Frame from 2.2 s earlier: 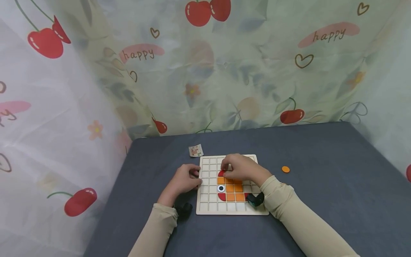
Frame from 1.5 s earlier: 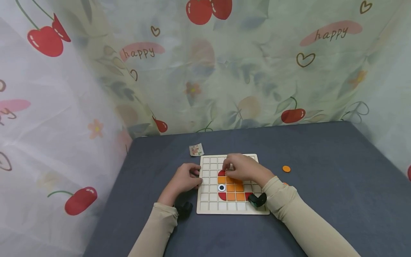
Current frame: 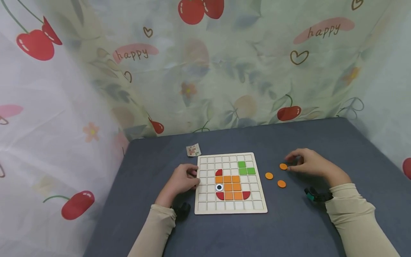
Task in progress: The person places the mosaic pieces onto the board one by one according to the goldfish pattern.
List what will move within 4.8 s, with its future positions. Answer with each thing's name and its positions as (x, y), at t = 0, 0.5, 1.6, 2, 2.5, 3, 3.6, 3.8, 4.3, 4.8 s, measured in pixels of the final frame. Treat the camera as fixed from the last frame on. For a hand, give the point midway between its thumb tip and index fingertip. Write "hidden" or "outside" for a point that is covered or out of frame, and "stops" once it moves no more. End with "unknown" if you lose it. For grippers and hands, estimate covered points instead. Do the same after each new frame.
orange round mosaic piece: (283, 166) (283, 166) (262, 167) (235, 177) (213, 192) (211, 197) stops
right hand: (283, 164) (280, 166) (259, 167) (233, 177) (213, 191) (211, 196) (211, 196) (211, 196) (210, 195) (226, 186)

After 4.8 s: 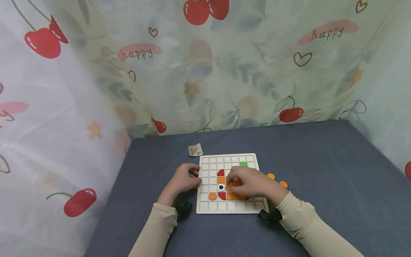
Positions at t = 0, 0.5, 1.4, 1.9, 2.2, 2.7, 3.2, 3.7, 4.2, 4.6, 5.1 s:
orange round mosaic piece: (283, 185) (283, 185) (283, 185) (280, 185) (268, 182) (230, 184) (208, 188) (205, 189) stops
right hand: (228, 186) (266, 179) (279, 185) (273, 184) (263, 181) (228, 182) (207, 187) (205, 188) (204, 187) (216, 181) (252, 174)

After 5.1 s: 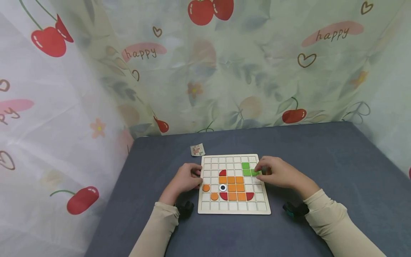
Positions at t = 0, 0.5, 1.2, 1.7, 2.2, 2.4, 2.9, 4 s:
orange round mosaic piece: (273, 178) (274, 178) (273, 178) (272, 177) (249, 172) (236, 169) (211, 172) (206, 173)
right hand: (254, 174) (269, 177) (268, 178) (267, 177) (247, 172) (234, 171) (210, 174) (206, 173)

